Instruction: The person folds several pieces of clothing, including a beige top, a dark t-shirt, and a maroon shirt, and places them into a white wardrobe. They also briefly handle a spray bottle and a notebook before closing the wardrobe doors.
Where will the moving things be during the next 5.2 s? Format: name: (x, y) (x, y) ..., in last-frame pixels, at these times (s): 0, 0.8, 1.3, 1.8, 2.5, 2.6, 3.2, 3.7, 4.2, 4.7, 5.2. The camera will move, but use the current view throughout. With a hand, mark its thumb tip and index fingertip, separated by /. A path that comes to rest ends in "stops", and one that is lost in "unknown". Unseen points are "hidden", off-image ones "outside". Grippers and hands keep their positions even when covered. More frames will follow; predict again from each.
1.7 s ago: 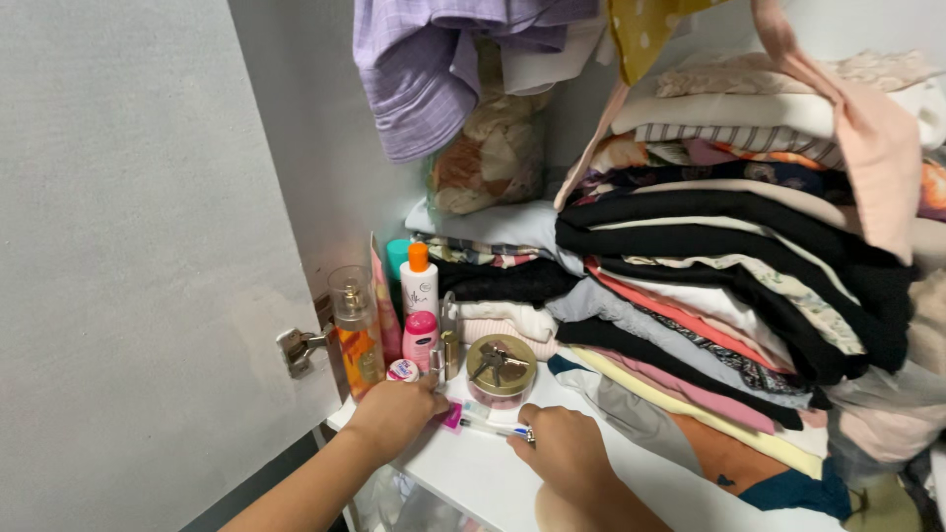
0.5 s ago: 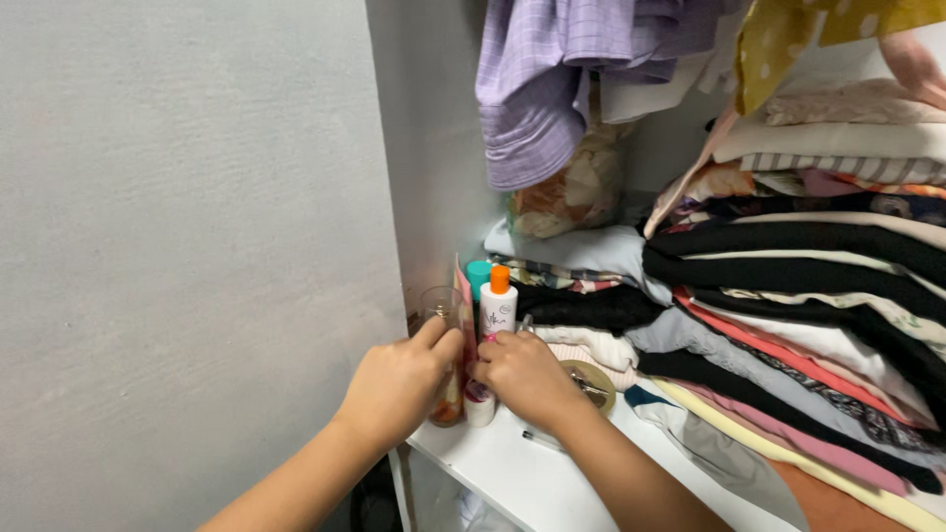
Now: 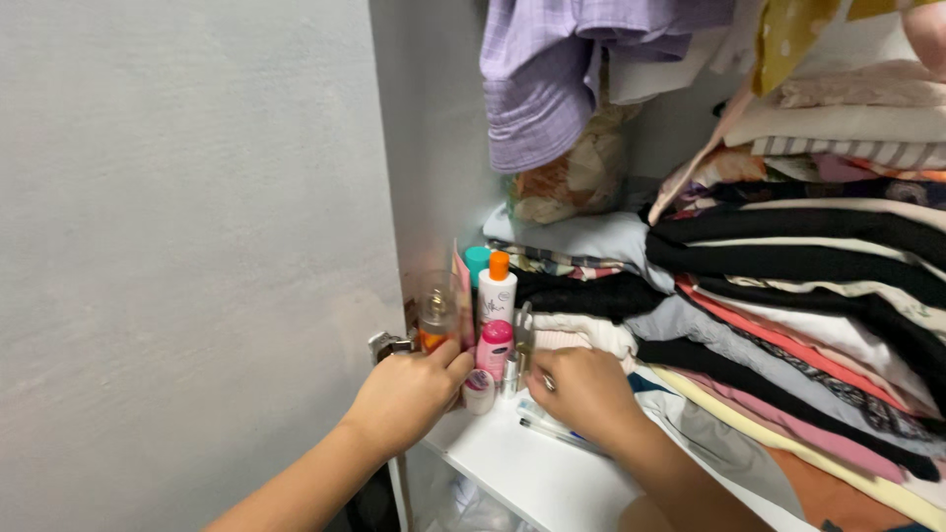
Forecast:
silver metal watch: (547, 381) outside (698, 479) (706, 475) (568, 445) (568, 438) hidden hidden hidden hidden hidden
round beige pad: hidden outside (667, 452) (636, 468) stops
small white and pink tube: hidden hidden hidden (502, 383) (533, 452) (524, 425) outside hidden hidden hidden hidden
left hand: (456, 392)/(453, 376) (471, 425)/(479, 395) (466, 431)/(467, 404) (518, 396)/(514, 384) (533, 462)/(536, 453) (541, 435)/(539, 436) unknown
right hand: (529, 385)/(539, 378) (669, 530)/(688, 503) (667, 484)/(690, 469) (704, 434)/(674, 451) (577, 461)/(579, 441) (582, 454)/(587, 430) outside unknown

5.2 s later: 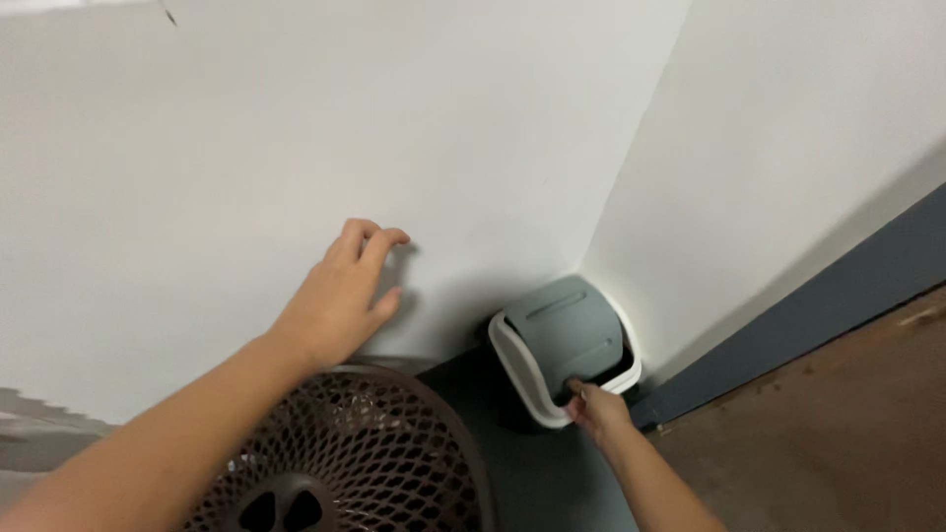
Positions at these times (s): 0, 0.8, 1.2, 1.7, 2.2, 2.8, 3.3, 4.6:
gray swing lid of trash bin: (568, 334) (616, 433) hidden hidden hidden hidden hidden hidden
left hand: (397, 295)/(400, 243) (439, 337)/(490, 300) (176, 269)/(243, 207) unknown
right hand: (575, 383)/(567, 383) (694, 405)/(675, 398) (657, 148)/(617, 135) unknown

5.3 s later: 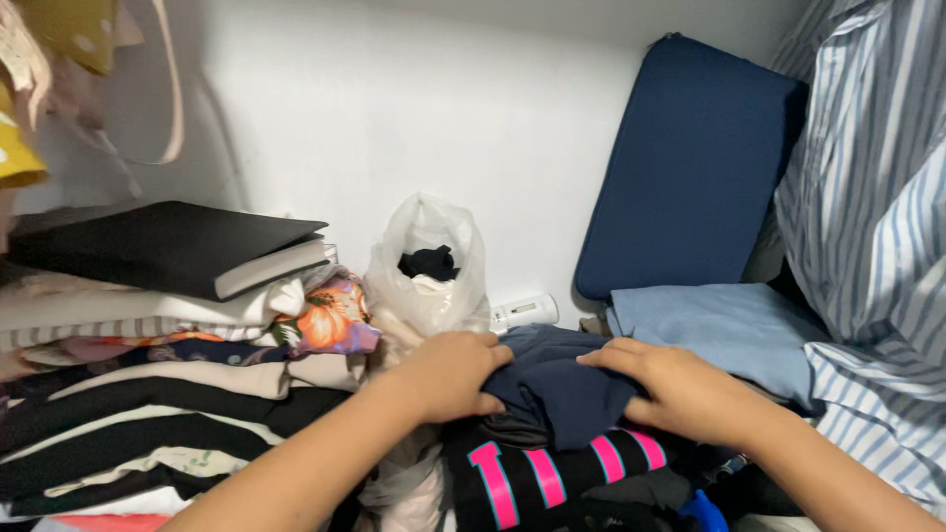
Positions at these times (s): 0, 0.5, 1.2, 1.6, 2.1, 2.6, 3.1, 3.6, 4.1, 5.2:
navy t-shirt with colorful print: (559, 384) (618, 228) (585, 288) (625, 255) (685, 232) (543, 267) (557, 374) (566, 377) (555, 374) (568, 365)
white t-shirt with black lettering: hidden (576, 347) (576, 347) (564, 345) (572, 349) (583, 394) (578, 450) stops
gray bottle with dark cap: (523, 312) (523, 312) (523, 312) (523, 312) (523, 312) hidden hidden hidden hidden (554, 260)
left hand: (500, 413)/(504, 364) (548, 302)/(522, 249) (480, 221)/(533, 231) (517, 369)/(513, 346) (534, 376)/(539, 364) (590, 444)/(579, 414) (562, 317)/(556, 303) (530, 335)/(544, 324) (529, 330)/(548, 319) (531, 335)/(553, 315)
right hand: (628, 402)/(587, 356) (691, 137)/(693, 106) (610, 294)/(606, 253) (681, 227)/(705, 200) (736, 201)/(763, 172) (587, 337)/(564, 300) (637, 424)/(597, 397) (540, 319)/(522, 312) (520, 331)/(520, 341) (555, 255)/(556, 238)

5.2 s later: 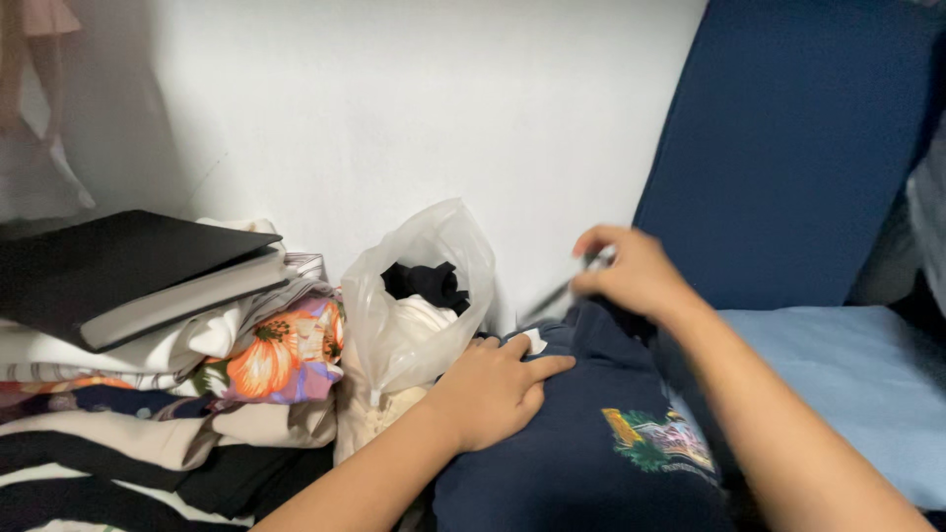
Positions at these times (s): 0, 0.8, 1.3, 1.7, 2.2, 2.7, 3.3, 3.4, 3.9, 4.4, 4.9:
navy t-shirt with colorful print: (576, 443) (600, 446) (554, 455) outside outside hidden hidden hidden hidden outside hidden
white t-shirt with black lettering: outside outside outside (546, 454) (544, 412) (531, 322) (520, 377) (508, 426) hidden hidden hidden
gray bottle with dark cap: (573, 288) (917, 308) outside stops
left hand: (535, 388)/(568, 361) (551, 349)/(535, 342) (546, 352)/(533, 334) (489, 522)/(520, 403) (488, 429)/(497, 381) (567, 449)/(556, 404) (411, 169)/(462, 189) (361, 208)/(408, 226) outside outside outside/(488, 420)
right hand: (579, 279)/(582, 256) (922, 348)/outside outside/(579, 414) (614, 501)/(557, 411) (577, 461)/(554, 405) (595, 313)/(600, 267) (695, 459)/(644, 303) (705, 480)/(621, 286) outside outside (625, 463)/(620, 438)

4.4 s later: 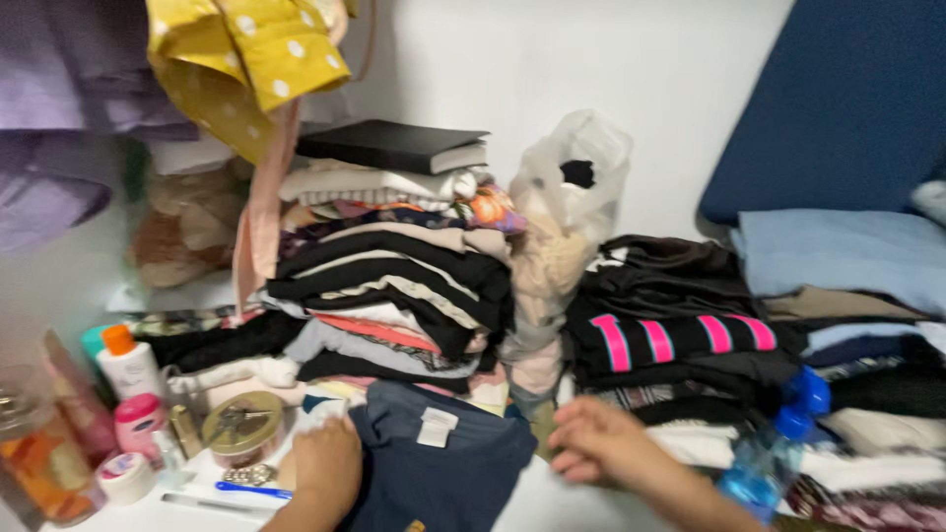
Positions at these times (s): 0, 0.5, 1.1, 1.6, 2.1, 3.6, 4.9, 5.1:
navy t-shirt with colorful print: (436, 465) (497, 374) stops
black and maroon number 21 jersey: (665, 278) (694, 277) (785, 204) (683, 274) (522, 351) (419, 419) (418, 385) (431, 371)
left hand: (363, 450)/(347, 447) (651, 327)/(649, 256) (753, 115)/(764, 82) (627, 238)/(624, 200) (465, 155)/(456, 132) (558, 116)/(544, 95) (160, 220)/(213, 220) (174, 231)/(205, 233)
right hand: (569, 434)/(562, 423) (738, 279)/(733, 269) (819, 186)/(753, 212) (692, 172)/(672, 145) (634, 216)/(622, 207) (530, 213)/(511, 168) (724, 228)/(700, 235) (718, 259)/(701, 274)

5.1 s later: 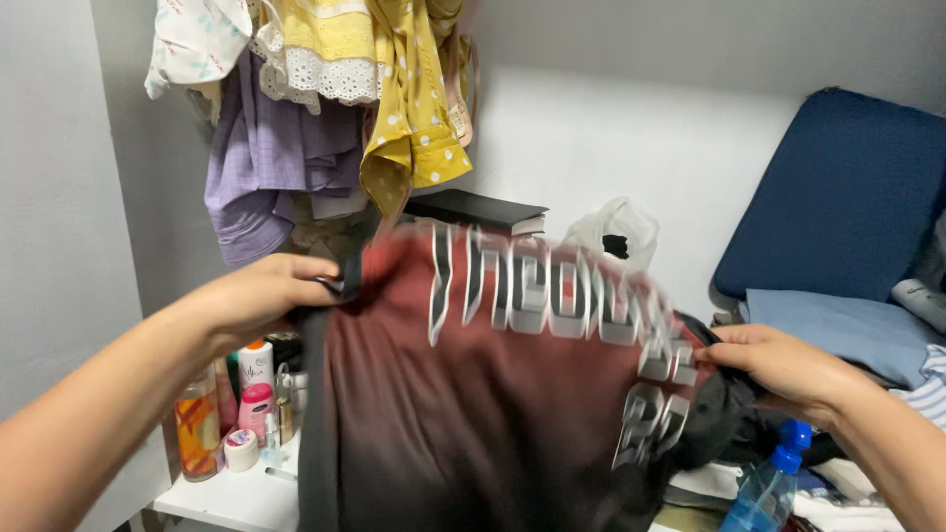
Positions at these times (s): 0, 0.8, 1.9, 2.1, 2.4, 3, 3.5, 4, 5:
black and maroon number 21 jersey: (503, 384) (503, 392) (578, 413) (560, 388) (546, 387) (539, 382) outside (469, 496) (675, 345)
left hand: (350, 272)/(359, 274) (244, 222)/(249, 228) (469, 393)/(490, 359) (459, 315)/(464, 290) (451, 265)/(459, 235) (382, 316)/(398, 288) (361, 528)/(374, 513) (408, 471)/(412, 462) (606, 306)/(582, 285)
right hand: (711, 334)/(699, 344) (794, 292)/(787, 296) (673, 277)/(650, 246) (734, 319)/(709, 259) (740, 337)/(723, 242) (687, 401)/(668, 361) outside (528, 505)/(544, 520) (752, 336)/(737, 343)

